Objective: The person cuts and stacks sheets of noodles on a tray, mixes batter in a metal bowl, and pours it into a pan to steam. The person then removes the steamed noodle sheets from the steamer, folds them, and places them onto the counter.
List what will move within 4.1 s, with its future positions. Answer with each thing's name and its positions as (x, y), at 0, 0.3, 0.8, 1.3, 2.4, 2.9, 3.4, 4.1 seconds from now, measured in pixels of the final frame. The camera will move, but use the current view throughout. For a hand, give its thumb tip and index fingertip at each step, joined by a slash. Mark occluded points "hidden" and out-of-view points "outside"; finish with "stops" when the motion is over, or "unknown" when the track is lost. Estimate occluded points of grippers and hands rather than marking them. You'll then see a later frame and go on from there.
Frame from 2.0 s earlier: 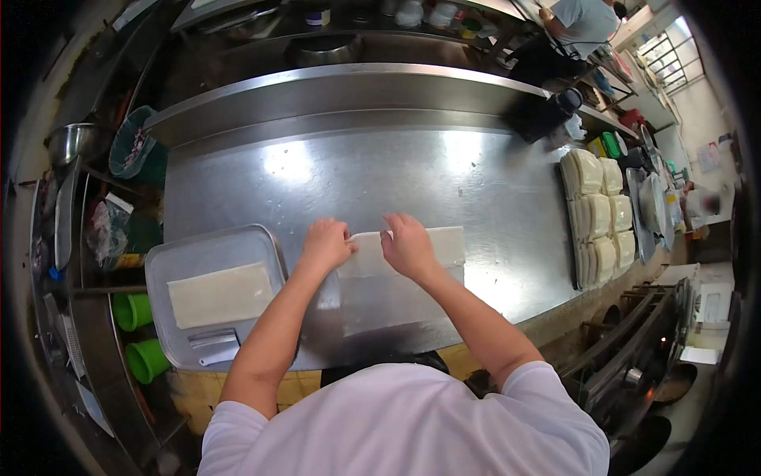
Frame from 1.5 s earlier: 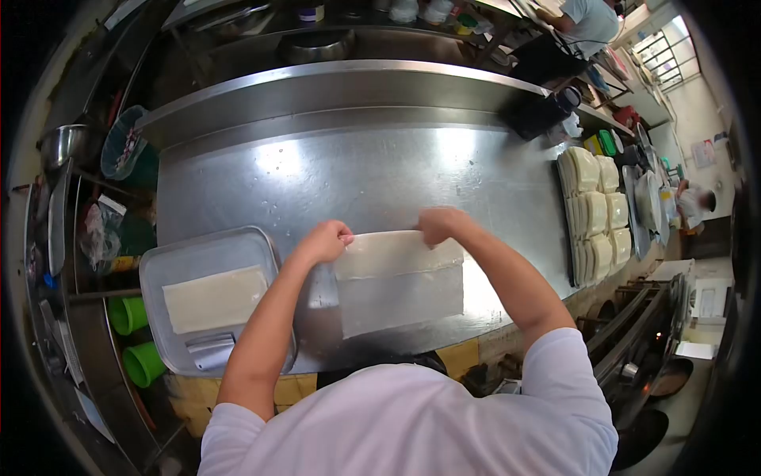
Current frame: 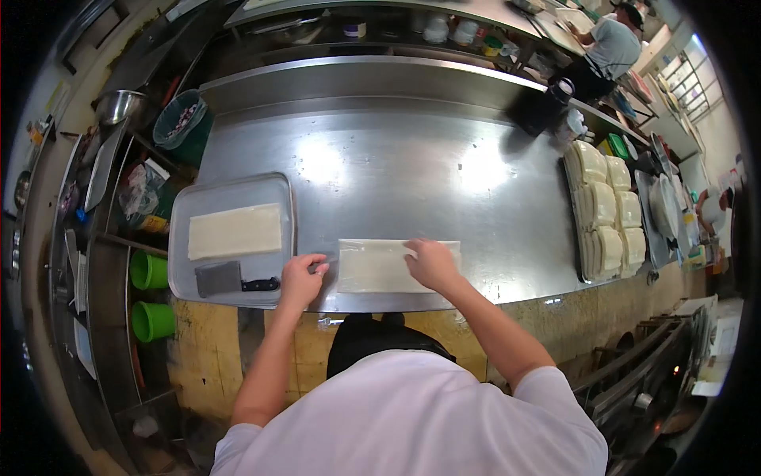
long folded noodle sheet: (396, 265) (395, 266) (401, 265) (476, 279) (241, 260) (211, 228) stops
left hand: (324, 266)/(321, 257) (336, 255)/(331, 245) (351, 253)/(343, 254) (452, 242)/(441, 242) (196, 245)/(196, 250) (174, 220)/(176, 223) (181, 221)/(183, 225) (179, 259)/(168, 255)
right hand: (408, 257)/(408, 248) (345, 251)/(347, 242) (425, 278)/(426, 272) (473, 314)/(474, 307) (291, 251)/(288, 250) (255, 214)/(254, 212) (251, 215)/(254, 214) (247, 291)/(240, 280)

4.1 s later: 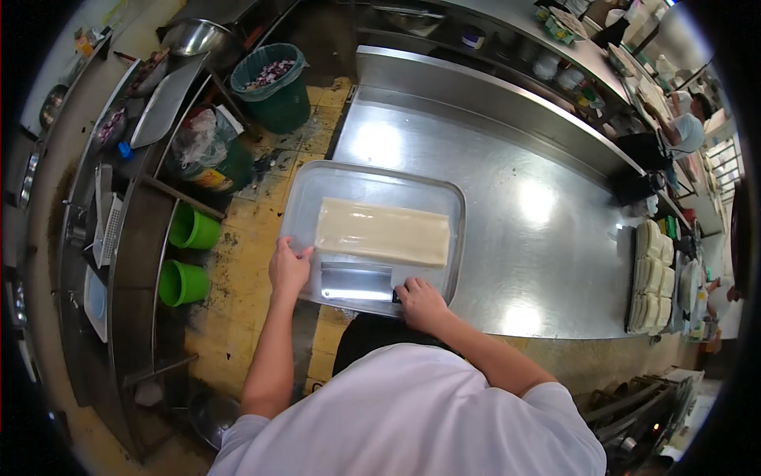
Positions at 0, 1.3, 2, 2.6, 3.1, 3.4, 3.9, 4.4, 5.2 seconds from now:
square folded noodle piece: hidden hidden hidden hidden (411, 234) (411, 234) (413, 236) (415, 233) (417, 271)
black-handled cleaver: (370, 284) (381, 234) (385, 235) (385, 239) (369, 259) (355, 288) stops
left hand: (310, 250)/(288, 240) (332, 258)/(331, 248) (353, 162)/(350, 157) (394, 202)/(393, 194) (316, 181)/(315, 172) (321, 194)/(321, 186) (346, 226)/(346, 215) (333, 231)/(332, 220) (355, 211)/(352, 197)
right hand: (408, 306)/(402, 292) (384, 257)/(372, 278) (384, 260)/(372, 279) (382, 258)/(373, 278) (381, 298)/(388, 292) (388, 310)/(384, 292) (414, 220)/(417, 206) (409, 231)/(415, 225) (430, 274)/(420, 264)

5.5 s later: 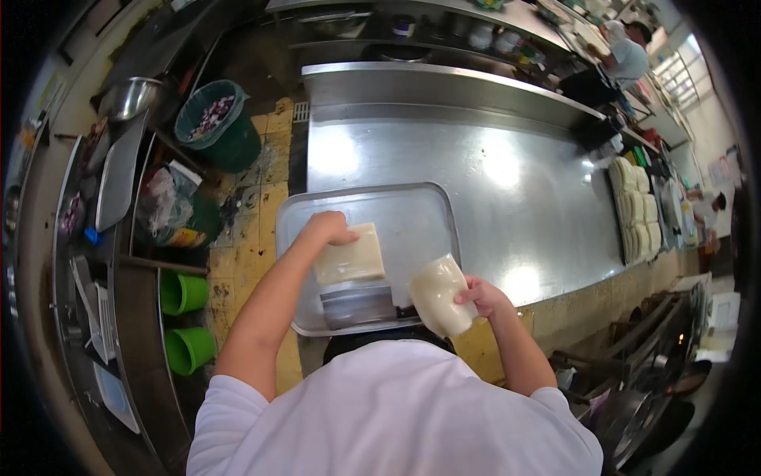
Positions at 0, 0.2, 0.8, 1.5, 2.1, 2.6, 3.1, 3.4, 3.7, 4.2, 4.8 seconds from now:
square folded noodle piece: (442, 296) (450, 308) (459, 330) (473, 341) (518, 354) (591, 373) (634, 352) (657, 318) (672, 277) (675, 207) (651, 179)
square folded noodle piece: (351, 255) (350, 255) (351, 258) (350, 259) (401, 276) (563, 328) (617, 322) (638, 293) (655, 259) (654, 223) (652, 225)
left hand: (354, 239)/(339, 231) (356, 243)/(343, 234) (355, 256)/(346, 242) (348, 256)/(349, 248) (411, 275)/(410, 268) (578, 328)/(572, 322) (630, 319)/(625, 318) (648, 288)/(644, 289) (664, 254)/(661, 254) (664, 219)/(659, 216) (662, 220)/(658, 217)
right hand: (456, 299)/(442, 288) (466, 314)/(453, 299) (473, 338)/(464, 321) (485, 349)/(478, 332) (526, 362)/(519, 343) (593, 380)/(590, 366) (636, 359)/(635, 349) (659, 326)/(657, 317) (675, 283)/(672, 276) (676, 209)/(671, 203) (652, 177)/(647, 174)

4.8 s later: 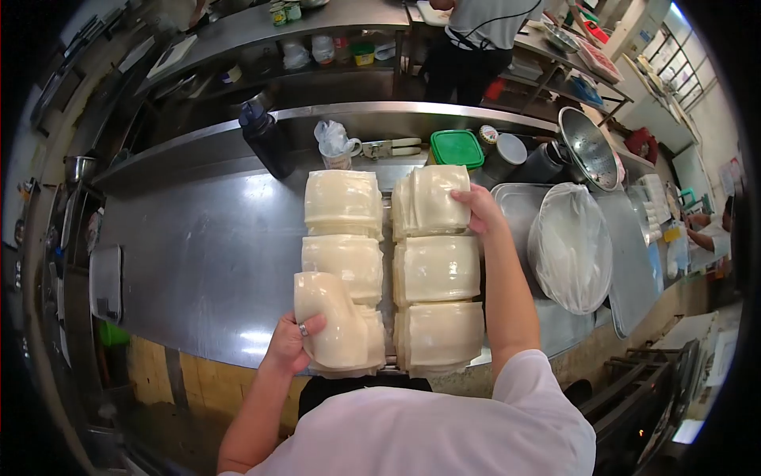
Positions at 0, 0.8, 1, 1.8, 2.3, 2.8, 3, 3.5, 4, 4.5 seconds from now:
square folded noodle piece: (331, 320) (347, 263) (338, 237) (337, 198) stops
left hand: (322, 317)/(327, 305) (337, 254)/(343, 245) (324, 211)/(330, 206) (324, 197)/(315, 189) (382, 195)/(380, 191) (430, 206)/(417, 213) (433, 206)/(421, 209) (420, 198)/(405, 200) (425, 185)/(408, 194) (424, 180)/(403, 189)
right hand: (452, 192)/(446, 184) (384, 242)/(360, 247) (349, 213)/(347, 204) (354, 196)/(360, 189) (461, 198)/(472, 190) (463, 207)/(468, 212) (464, 207)/(468, 210) (467, 197)/(473, 196) (457, 183)/(463, 194) (454, 180)/(456, 185)

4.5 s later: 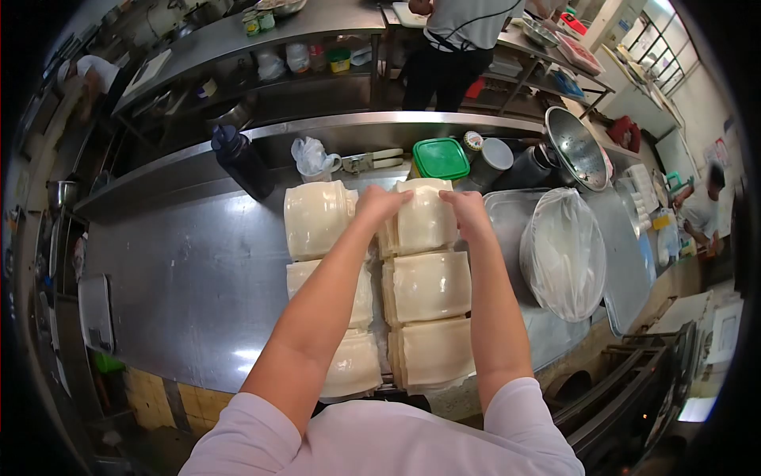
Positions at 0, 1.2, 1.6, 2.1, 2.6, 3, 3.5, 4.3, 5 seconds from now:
left hand: (409, 195)/(387, 206) (403, 253)/(377, 235) (358, 326)/(347, 311) (337, 332)/(328, 315) (319, 363)/(311, 347) (215, 417)/(208, 402) outside outside outside
right hand: (441, 194)/(443, 199) (455, 234)/(465, 219) (457, 201)/(462, 196) (452, 163)/(444, 174) (349, 354)/(348, 340) (221, 423)/(220, 411) outside outside unknown

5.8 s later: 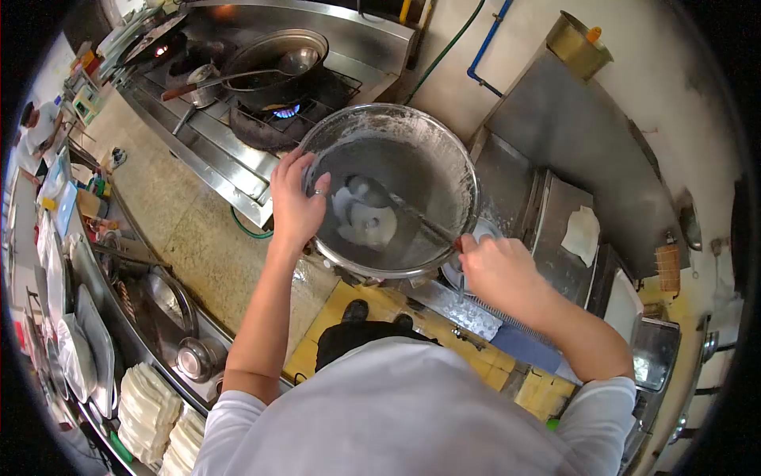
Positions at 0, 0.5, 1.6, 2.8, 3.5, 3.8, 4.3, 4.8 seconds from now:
large metal mixing bowl: (390, 190) (389, 192) (387, 192) (428, 207) (462, 223) (442, 217) (375, 214) (381, 205)
wooden-handled metal ladle: (416, 215) (430, 220) (440, 248) (401, 145) (481, 159) (406, 164) (354, 170) (425, 217)
left hand: (323, 178)/(310, 157) (321, 181)/(308, 156) (317, 181)/(307, 154) (411, 131)/(397, 127) (482, 154)/(463, 145) (408, 143)/(403, 124) (361, 166)/(365, 142) (388, 215)/(391, 164)
right hand: (477, 263)/(477, 250) (493, 269)/(493, 262) (480, 293)/(477, 277) (467, 278)/(467, 268) (477, 294)/(475, 286) (478, 277)/(480, 268) (446, 174)/(472, 101) (467, 233)/(461, 221)

